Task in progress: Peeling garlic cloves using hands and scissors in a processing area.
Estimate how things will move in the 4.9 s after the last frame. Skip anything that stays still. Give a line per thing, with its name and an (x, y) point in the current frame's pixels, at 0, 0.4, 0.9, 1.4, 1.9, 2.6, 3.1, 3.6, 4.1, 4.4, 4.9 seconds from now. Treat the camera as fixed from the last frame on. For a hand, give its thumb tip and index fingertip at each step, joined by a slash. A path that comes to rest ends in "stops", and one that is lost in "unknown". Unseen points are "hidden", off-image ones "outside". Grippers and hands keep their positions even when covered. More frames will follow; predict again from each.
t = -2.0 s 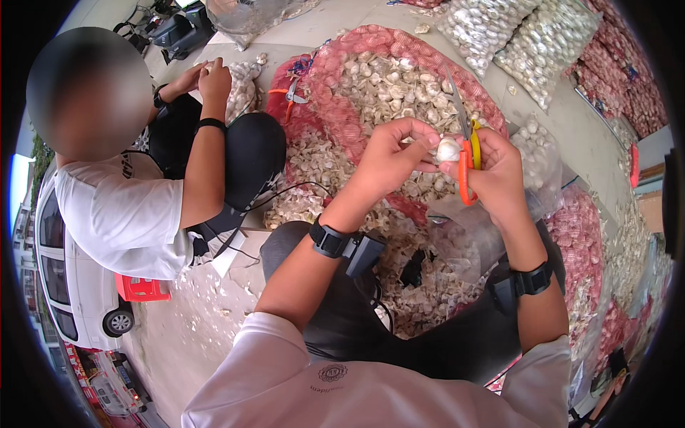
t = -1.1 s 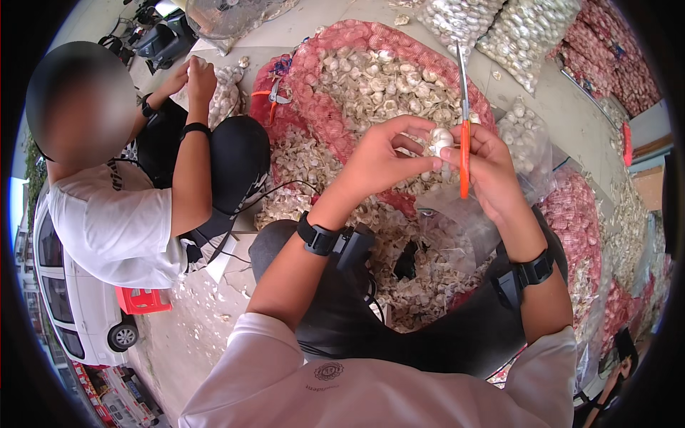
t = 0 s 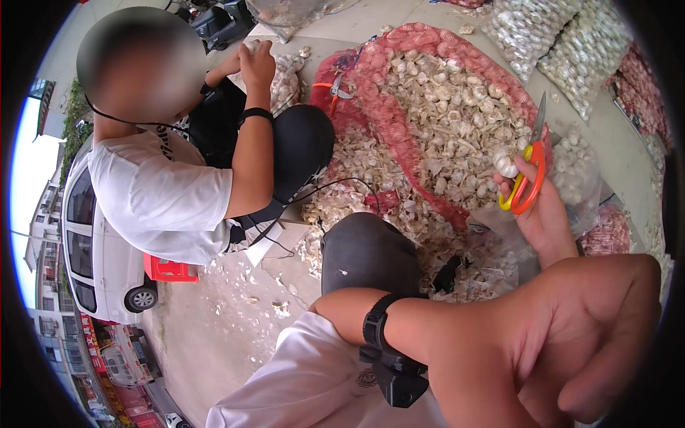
orange and yellow scissors: (532, 153) (542, 158) (543, 162) (560, 122) (548, 145) (498, 173) (507, 168) (504, 177) (506, 179) (513, 177) (513, 178)
white garlic bulb: (506, 164) (515, 167) (518, 173) (521, 163) (525, 150) (465, 115) (469, 122) (466, 115) (470, 121) (476, 124) (474, 126)
left hand: (546, 418)/(605, 329) outside/(598, 366) outside/(596, 375) (582, 274)/(568, 219) (522, 176)/(518, 133) (473, 130)/(461, 102) (472, 137)/(466, 111) (464, 123)/(463, 106) (468, 127)/(468, 115) (473, 126)/(473, 116) (480, 136)/(470, 115)
right hand: (522, 158)/(512, 157) (532, 163)/(521, 162) (538, 169)/(530, 165) (542, 165)/(535, 163) (540, 155)/(528, 141) (474, 205)/(494, 164) (488, 183)/(497, 196) (480, 201)/(506, 182) (482, 202)/(507, 190) (489, 198)/(510, 198) (486, 202)/(519, 176)

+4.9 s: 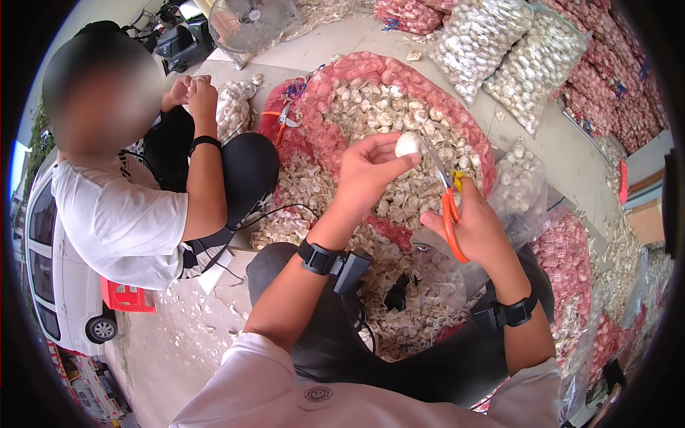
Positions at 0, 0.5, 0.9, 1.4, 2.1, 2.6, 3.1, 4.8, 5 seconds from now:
orange and yellow scissors: (449, 193) (444, 179) (460, 191) (471, 201) (488, 161) (453, 156) (434, 189) (423, 186) (436, 188)
white garlic bulb: (408, 147) (413, 155) (402, 146) (437, 168) (428, 187) (400, 149) (398, 146) (378, 146) (394, 147)
left hand: (412, 156)/(404, 137) (414, 172)/(408, 147) (409, 162)/(396, 137) (439, 188)/(434, 150) (428, 210)/(431, 173) (390, 156)/(398, 136) (399, 160)/(391, 134) (359, 131)/(385, 145) (372, 134)/(397, 146)
right hand: (422, 217)/(456, 190) (423, 195)/(452, 196) (431, 214)/(463, 193) (452, 212)/(466, 214) (452, 175)/(458, 173) (425, 171)/(443, 170) (410, 217)/(446, 183) (405, 206)/(442, 176) (412, 205)/(447, 180)

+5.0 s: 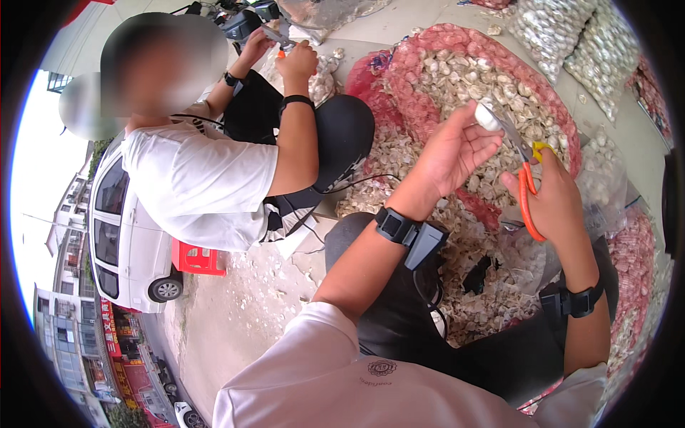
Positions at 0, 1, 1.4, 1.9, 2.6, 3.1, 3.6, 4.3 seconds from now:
orange and yellow scissors: (528, 163) (546, 167) (536, 165) (532, 162) (534, 164) (540, 162) (565, 168) (583, 139)
white garlic bulb: (488, 116) (490, 118) (492, 119) (488, 122) (488, 122) (488, 123) (497, 155) hidden
left hand: (467, 101)/(491, 115) (472, 106)/(490, 117) (471, 105)/(490, 116) (466, 103)/(488, 116) (471, 104)/(491, 121) (470, 107)/(488, 121) (493, 141)/(500, 152) (525, 250)/(522, 246)
right hand: (506, 177)/(538, 157) (525, 183)/(549, 175) (517, 190)/(553, 161) (512, 182)/(544, 156) (518, 186)/(545, 166) (523, 187)/(559, 160) (547, 161)/(564, 178) (577, 140)/(585, 157)

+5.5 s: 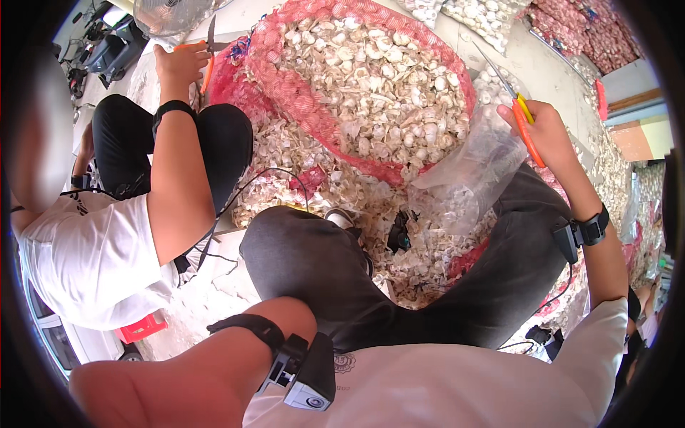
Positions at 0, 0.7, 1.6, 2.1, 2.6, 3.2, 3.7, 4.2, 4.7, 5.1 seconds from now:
orange and yellow scissors: (517, 103) (494, 108) (505, 120) (463, 105) (436, 112) (446, 104) (437, 101) (436, 98) (441, 95) (435, 108)
white garlic bulb: hidden hidden (389, 119) (377, 79) (385, 69) (383, 74) (391, 71) (373, 71) (377, 63) (379, 70)
left hand: (180, 63)/(211, 37) (410, 116)/(400, 115) (398, 127)/(383, 113) (363, 67)/(381, 61) (383, 64)/(392, 57) (383, 80)/(380, 67) (377, 63)/(384, 57) (359, 67)/(366, 60) (364, 58)/(367, 52) (369, 67)/(368, 59)
right hand: (503, 113)/(522, 132) (483, 119)/(502, 116) (513, 133)/(519, 137) (457, 111)/(470, 123) (408, 144)/(434, 127) (418, 136)/(452, 140) (435, 129)/(447, 103) (443, 120)/(457, 101) (437, 125)/(464, 102) (434, 138)/(462, 115)

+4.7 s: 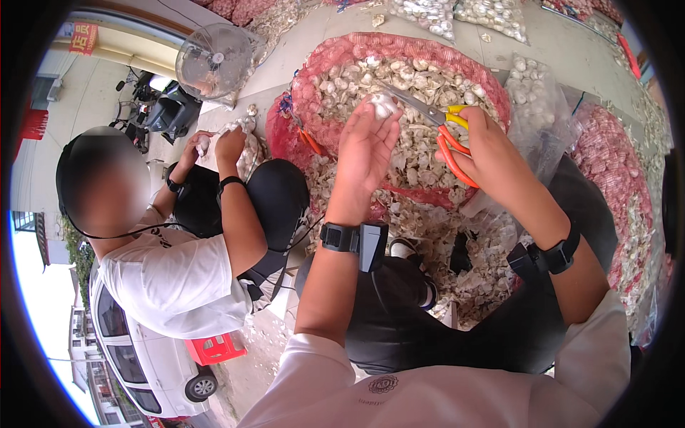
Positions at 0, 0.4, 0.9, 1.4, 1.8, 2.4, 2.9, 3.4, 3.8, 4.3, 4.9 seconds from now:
orange and yellow scissors: (440, 121) (440, 135) (445, 135) (456, 124) (487, 106) (451, 103) (448, 105) (471, 114) (470, 112) (464, 120) (494, 134)
white garlic bulb: (382, 106) (383, 113) (392, 116) (400, 111) (405, 109) (409, 121) (408, 132) (432, 138) (444, 143) (438, 159) (468, 168)
left hand: (367, 106)/(372, 98) (371, 115)/(373, 104) (386, 116)/(389, 110) (394, 114)/(392, 107) (395, 112)/(397, 96) (403, 133)/(393, 111) (410, 142)/(398, 118) (426, 142)/(423, 123) (444, 161)/(437, 128) (433, 168)/(429, 140) (453, 175)/(457, 156)
right hand: (443, 151)/(465, 120) (445, 164)/(468, 133) (455, 161)/(470, 133) (457, 155)/(481, 134) (484, 100)/(475, 124) (427, 127)/(443, 116) (425, 132)/(440, 121) (456, 134)/(476, 122) (445, 143)/(460, 128) (440, 154)/(453, 142) (473, 166)/(486, 149)

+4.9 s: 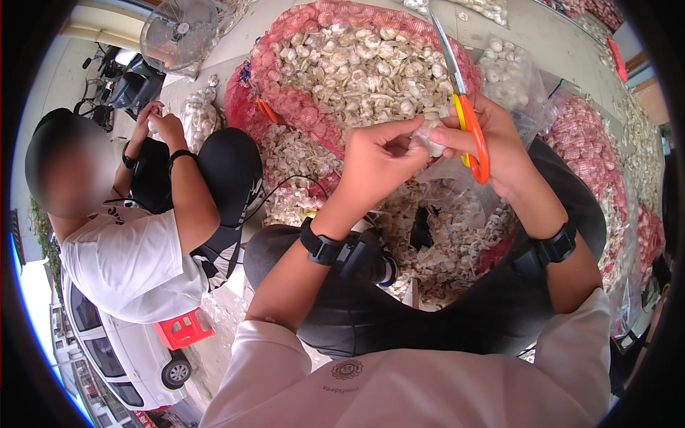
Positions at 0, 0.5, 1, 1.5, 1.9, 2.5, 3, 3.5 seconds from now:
orange and yellow scissors: (461, 101) (424, 83) (381, 84) (387, 72) (418, 91) (485, 109) (513, 104) (530, 87)
white garlic bulb: (430, 136) (399, 128) (358, 119) (356, 109) (382, 122) (433, 122) (464, 113) (485, 91)
left hand: (413, 143)/(419, 123) (378, 136)/(386, 120) (367, 135)/(360, 100) (343, 130)/(340, 116) (388, 143)/(381, 105) (432, 136)/(432, 110) (459, 119)/(462, 101) (491, 111)/(494, 87)
right hand: (436, 132)/(452, 116) (399, 109)/(411, 107) (357, 96)/(364, 105) (362, 101)/(369, 93) (396, 126)/(410, 107) (455, 138)/(459, 118) (483, 124)/(487, 109) (501, 101)/(508, 88)

